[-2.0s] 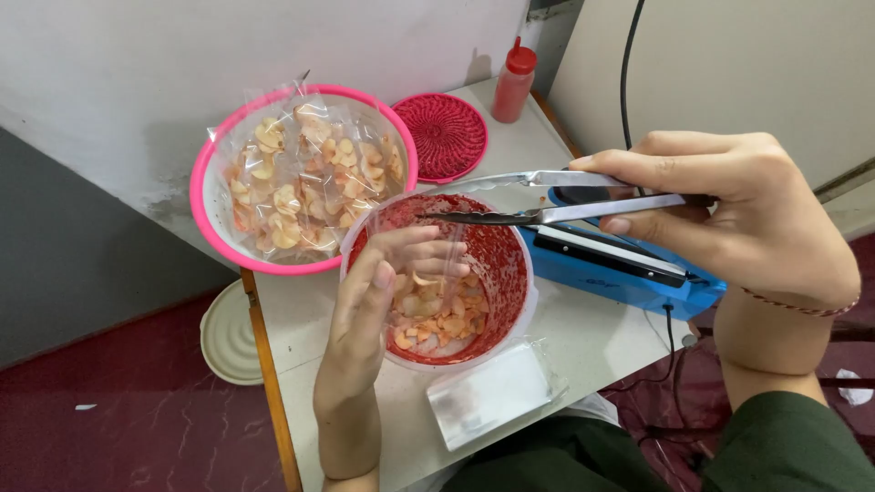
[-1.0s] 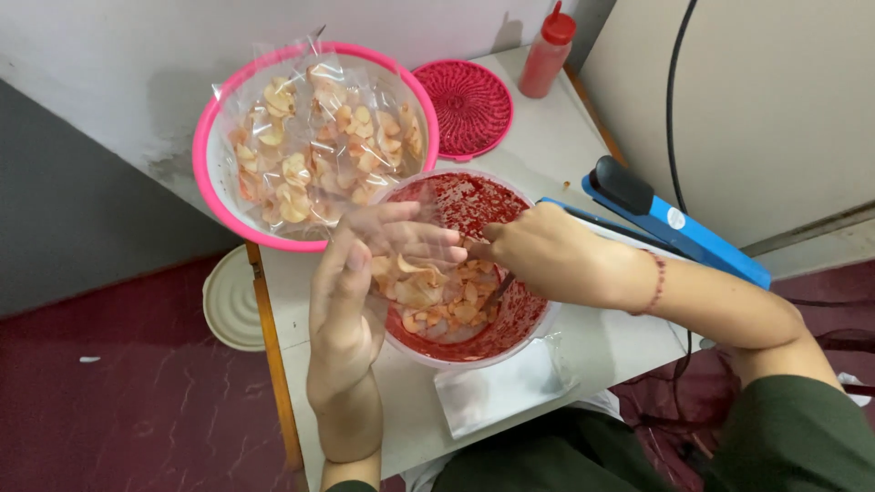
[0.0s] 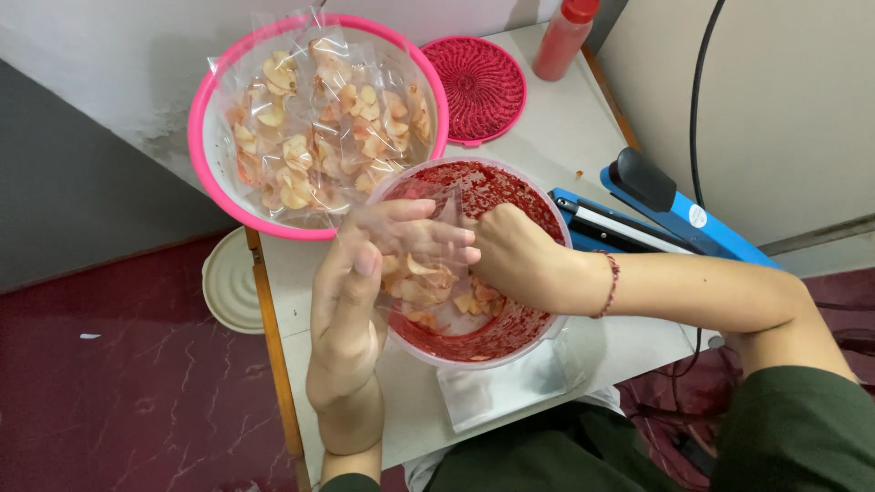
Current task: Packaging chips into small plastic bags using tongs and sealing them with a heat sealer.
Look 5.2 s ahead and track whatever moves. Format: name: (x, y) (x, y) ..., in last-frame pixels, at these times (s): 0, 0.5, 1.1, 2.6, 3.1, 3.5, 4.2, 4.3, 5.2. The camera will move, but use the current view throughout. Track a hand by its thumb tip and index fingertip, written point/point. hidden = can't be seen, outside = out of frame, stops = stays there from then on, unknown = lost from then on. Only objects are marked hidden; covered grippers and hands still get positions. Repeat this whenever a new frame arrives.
metal tongs: hidden hidden hidden (631, 198) (500, 290) hidden hidden hidden (570, 193)
small clear bag of chips: (417, 267) (416, 268) (418, 274) (404, 264) (395, 247) (381, 222) (387, 217) (389, 218) (403, 239)
left hand: (371, 253)/(426, 214) (369, 253)/(428, 214) (371, 258)/(431, 219) (353, 238)/(409, 191) (347, 227)/(409, 193) (332, 204)/(393, 178) (344, 199)/(403, 173) (345, 196)/(404, 173) (363, 214)/(420, 182)
right hand: (491, 251)/(508, 278) (492, 229)/(499, 246) (504, 214)/(509, 245) (672, 237)/(637, 174) (521, 258)/(502, 261) (495, 230)/(503, 251) (487, 245)/(496, 274) (480, 243)/(488, 273) (593, 211)/(562, 170)

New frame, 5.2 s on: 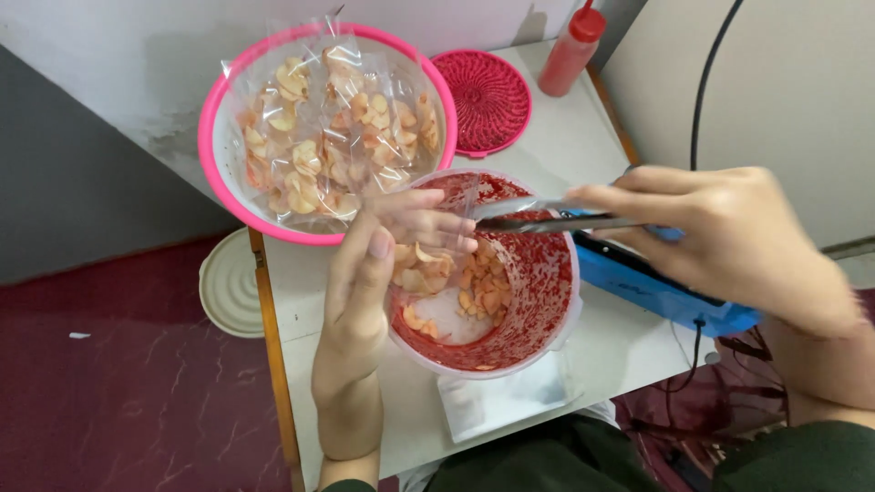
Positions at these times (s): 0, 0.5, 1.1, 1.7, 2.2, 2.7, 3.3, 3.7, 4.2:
metal tongs: (581, 215) (718, 213) (713, 233) (692, 229) (694, 213) (685, 212) (716, 220) (694, 219) (725, 180)
small clear bag of chips: (424, 257) (491, 283) (497, 277) (511, 283) (505, 276) (502, 280) (494, 269) (493, 264) (490, 286)
pale potato chip: hidden (557, 202) (550, 222) (537, 219) (524, 197) (520, 189) (518, 199) (511, 212) (495, 268)
left hand: (387, 232)/(440, 201) (532, 294)/(526, 226) (541, 292)/(529, 221) (553, 304)/(545, 257) (545, 298)/(536, 235) (543, 302)/(536, 232) (534, 283)/(522, 218) (535, 277)/(519, 216) (525, 284)/(520, 232)
right hand: (603, 233)/(574, 192) (801, 273)/(773, 181) (771, 283)/(732, 192) (751, 276)/(717, 189) (751, 264)/(718, 171) (740, 264)/(708, 175) (768, 260)/(722, 189) (748, 264)/(694, 203) (766, 244)/(745, 161)

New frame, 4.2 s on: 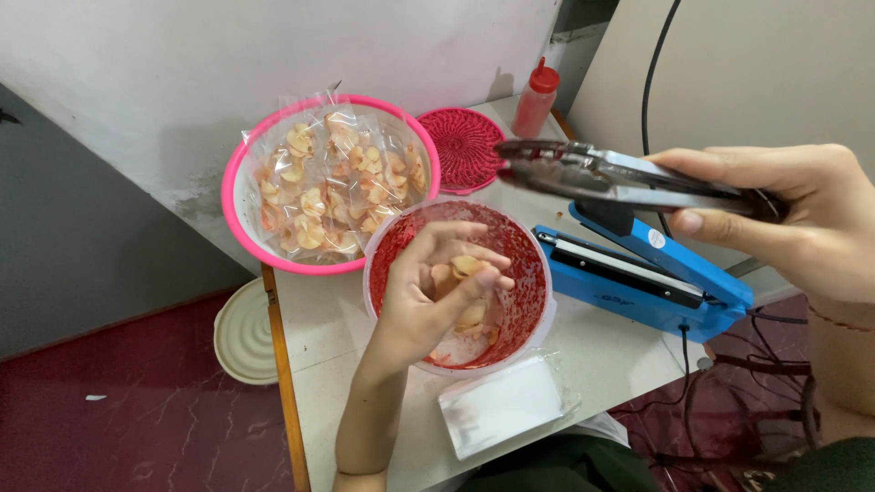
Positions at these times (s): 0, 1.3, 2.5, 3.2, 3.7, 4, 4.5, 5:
metal tongs: (640, 180) hidden (480, 316) stops
small clear bag of chips: (463, 280) (494, 319) (609, 304) (604, 292) (608, 289) (605, 291) (602, 293) (598, 293)
blue heat sealer arm: (654, 239) (654, 239) (654, 239) (654, 239) (654, 239) (658, 235) (643, 242) (636, 245)
left hand: (491, 275)/(485, 235) (502, 304)/(507, 270) (625, 306)/(612, 267) (619, 299)/(611, 255) (622, 293)/(610, 249) (612, 295)/(607, 253) (612, 295)/(595, 249) (609, 296)/(590, 256)
right hand: (676, 225)/(651, 164) (556, 295)/(535, 247) (630, 281)/(620, 267) (624, 281)/(614, 263) (629, 280)/(630, 266) (674, 249)/(675, 232) (659, 251)/(657, 244) (652, 255)/(649, 250)

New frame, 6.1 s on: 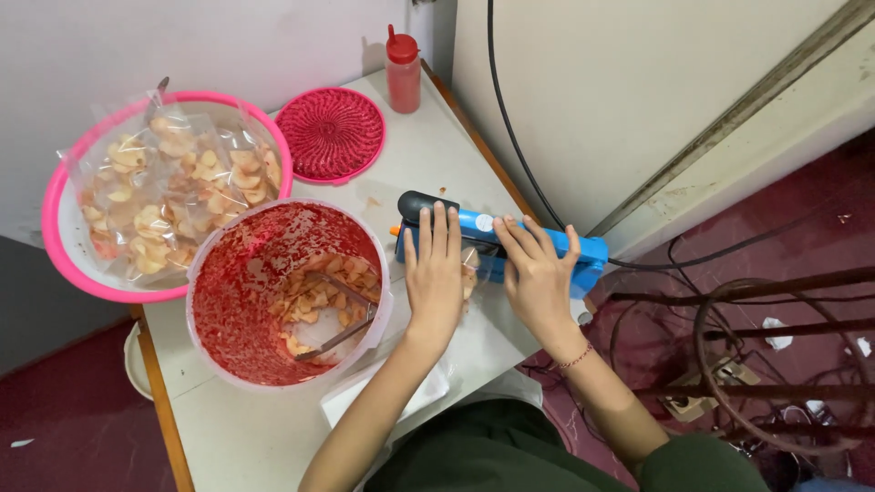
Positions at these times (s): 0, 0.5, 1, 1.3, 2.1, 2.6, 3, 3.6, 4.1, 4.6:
small clear bag of chips: (469, 271) hidden hidden hidden (464, 271) (467, 281) (482, 302) (452, 339) (417, 347) (306, 327)
left hand: (462, 260)/(453, 211) (470, 253)/(454, 213) (472, 247)/(454, 214) (473, 253)/(455, 214) (482, 319)/(440, 271) (480, 318)/(448, 274) (451, 329)/(484, 307) (418, 379)/(478, 350) (414, 394)/(407, 368) (305, 407)/(293, 373)
right hand: (512, 255)/(495, 223) (512, 253)/(492, 224) (507, 255)/(491, 227) (507, 254)/(492, 226) (510, 248)/(506, 221) (522, 254)/(516, 231) (527, 261)/(523, 237) (485, 341)/(471, 338) (447, 355)/(435, 335) (350, 341)/(342, 276)

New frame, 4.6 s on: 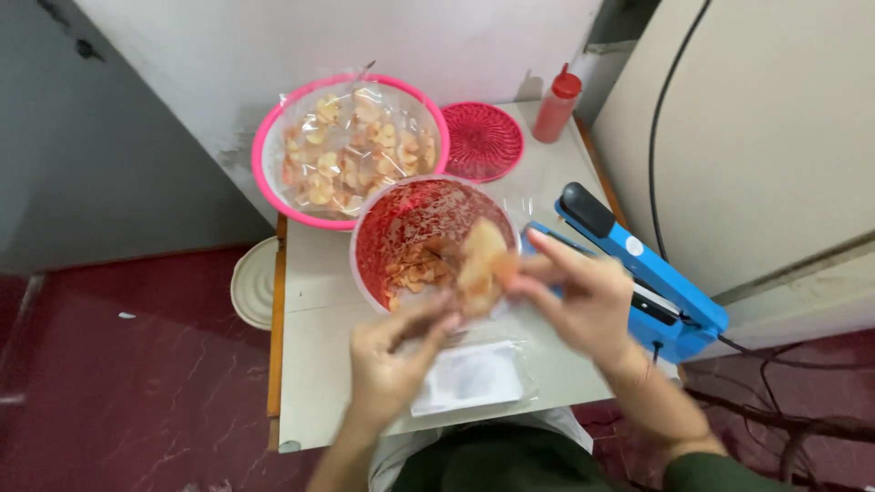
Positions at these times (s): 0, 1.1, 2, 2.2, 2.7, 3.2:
small clear bag of chips: (483, 264) (378, 126) (377, 120) (378, 123) (379, 133) (379, 133)
left hand: (459, 328)/(454, 299) (403, 167)/(395, 133) (386, 122)/(387, 89) (417, 153)/(416, 94) (459, 388)/(472, 373) (458, 378)/(461, 366)
right hand: (510, 289)/(535, 229) (405, 144)/(390, 138) (402, 113)/(375, 88) (418, 150)/(372, 111) (507, 375)/(486, 370) (528, 345)/(527, 311)

